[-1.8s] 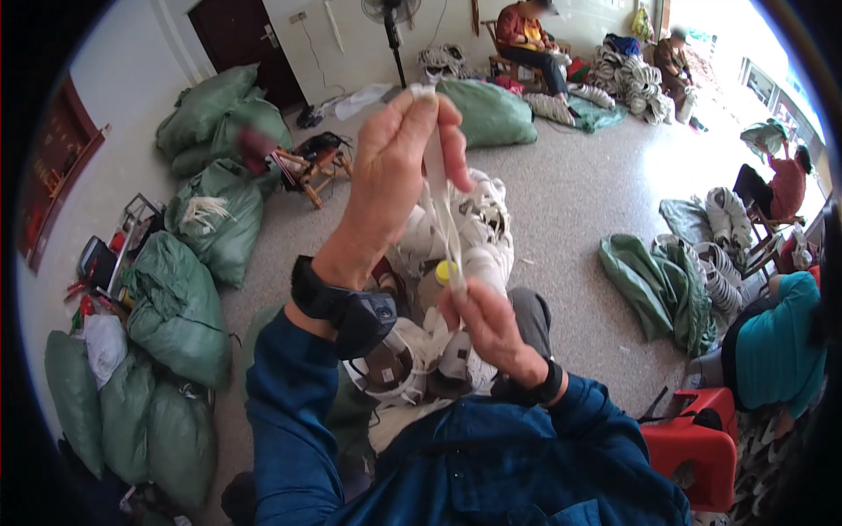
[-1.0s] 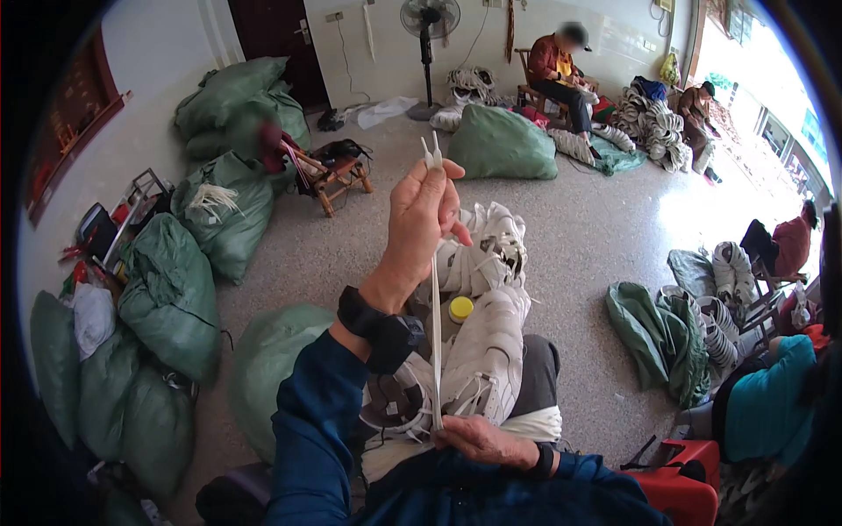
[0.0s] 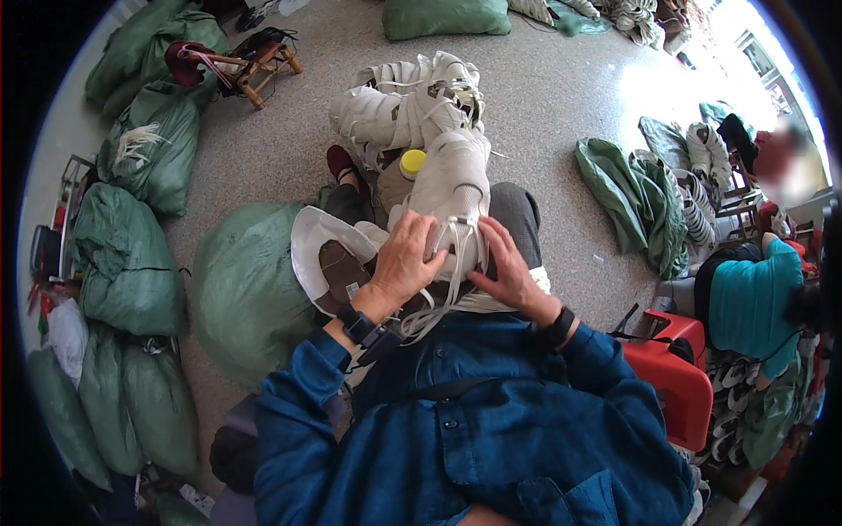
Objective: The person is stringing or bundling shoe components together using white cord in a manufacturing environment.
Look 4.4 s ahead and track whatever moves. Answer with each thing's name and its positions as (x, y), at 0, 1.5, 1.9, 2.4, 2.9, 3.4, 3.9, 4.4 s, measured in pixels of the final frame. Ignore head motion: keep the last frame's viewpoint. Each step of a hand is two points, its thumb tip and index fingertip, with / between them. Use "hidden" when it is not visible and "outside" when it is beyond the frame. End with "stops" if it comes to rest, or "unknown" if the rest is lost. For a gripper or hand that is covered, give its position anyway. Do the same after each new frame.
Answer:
white shoelace: (454, 270) (392, 290) (470, 259) (462, 242) stops
left hand: (442, 257)/(435, 225) (452, 304)/(454, 295) (448, 291)/(457, 286) (384, 237)/(384, 242) (231, 242)/(235, 246) (177, 216)/(176, 222) (424, 238)/(430, 239) (431, 232)/(434, 229)
right hand: (471, 276)/(480, 221) (451, 265)/(466, 257) (460, 234)/(461, 232) (609, 256)/(598, 252) (673, 301)/(668, 312) (692, 298)/(684, 299) (611, 265)/(601, 258) (489, 257)/(484, 262)

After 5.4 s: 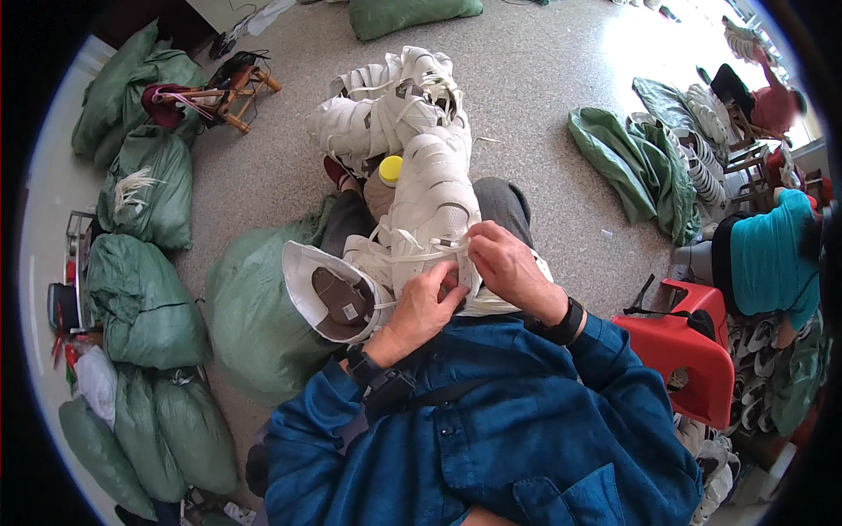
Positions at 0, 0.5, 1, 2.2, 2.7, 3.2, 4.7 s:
left hand: (465, 289)/(460, 267) (445, 269)/(456, 257) (448, 268)/(449, 270) (364, 340)/(367, 336) (424, 295)/(408, 259) (426, 263)/(419, 238) (424, 251)/(420, 242)
right hand: (476, 253)/(477, 250) (461, 268)/(479, 266) (464, 270)/(476, 263) (476, 267)/(477, 252) (455, 271)/(456, 259) (455, 267)/(439, 250) (442, 262)/(447, 260)

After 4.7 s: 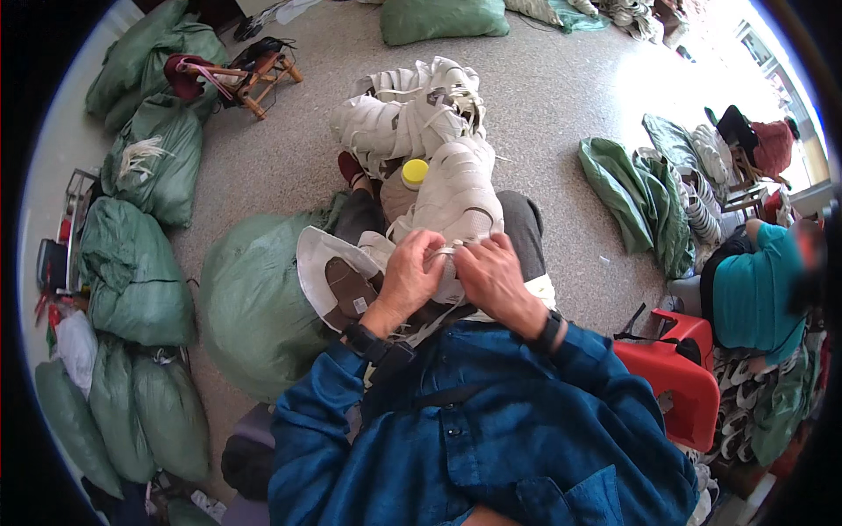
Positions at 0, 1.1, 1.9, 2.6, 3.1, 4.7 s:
white shoelace: (450, 247) (474, 270) (473, 267) (467, 268) (468, 268) (475, 261)
left hand: (442, 253)/(439, 244) (429, 255)/(436, 250) (439, 260)/(438, 249) (459, 295)/(459, 283) (439, 274)/(441, 269) (474, 298)/(476, 288)
right hand: (459, 265)/(464, 263) (598, 323)/(600, 326) (541, 304)/(549, 314) (494, 292)/(496, 294) (512, 291)/(514, 300) (499, 288)/(494, 293)

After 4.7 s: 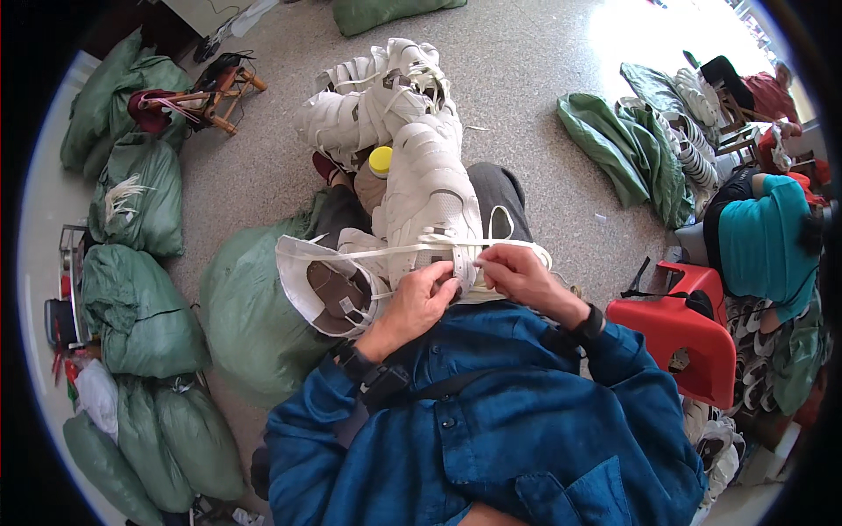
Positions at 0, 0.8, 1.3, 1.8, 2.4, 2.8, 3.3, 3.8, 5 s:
white shoelace: (454, 242) (439, 243) (432, 238) (417, 256) (470, 259) (449, 263) (451, 250) (421, 258) (429, 233)
left hand: (457, 281)/(459, 270) (459, 275)/(460, 255) (458, 253)/(462, 248) (349, 320)/(351, 311) (449, 258)/(455, 240) (432, 243)/(428, 219) (429, 271)/(430, 257) (303, 303)/(300, 307) (367, 275)/(374, 256)
right hand: (482, 267)/(479, 272) (473, 259)/(480, 256) (465, 272)/(465, 242) (461, 242)/(461, 224) (482, 270)/(483, 263) (482, 305)/(474, 305) (466, 294)/(481, 267) (475, 267)/(476, 245) (475, 201)/(469, 203)

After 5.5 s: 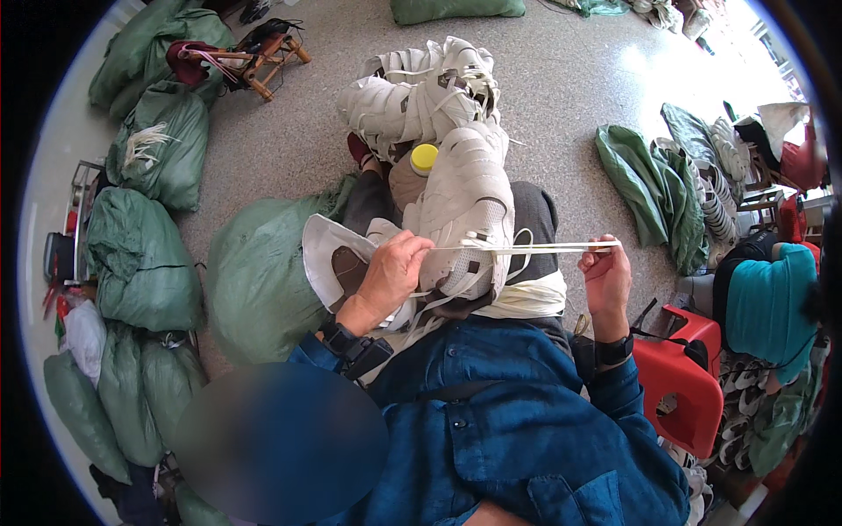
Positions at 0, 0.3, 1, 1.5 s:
left hand: (427, 250)/(428, 245) (446, 244)/(447, 241) (447, 249)/(449, 245) (446, 250)/(446, 248)
right hand: (614, 240)/(604, 237) (583, 257)/(586, 239) (489, 280)/(479, 267) (464, 270)/(467, 266)

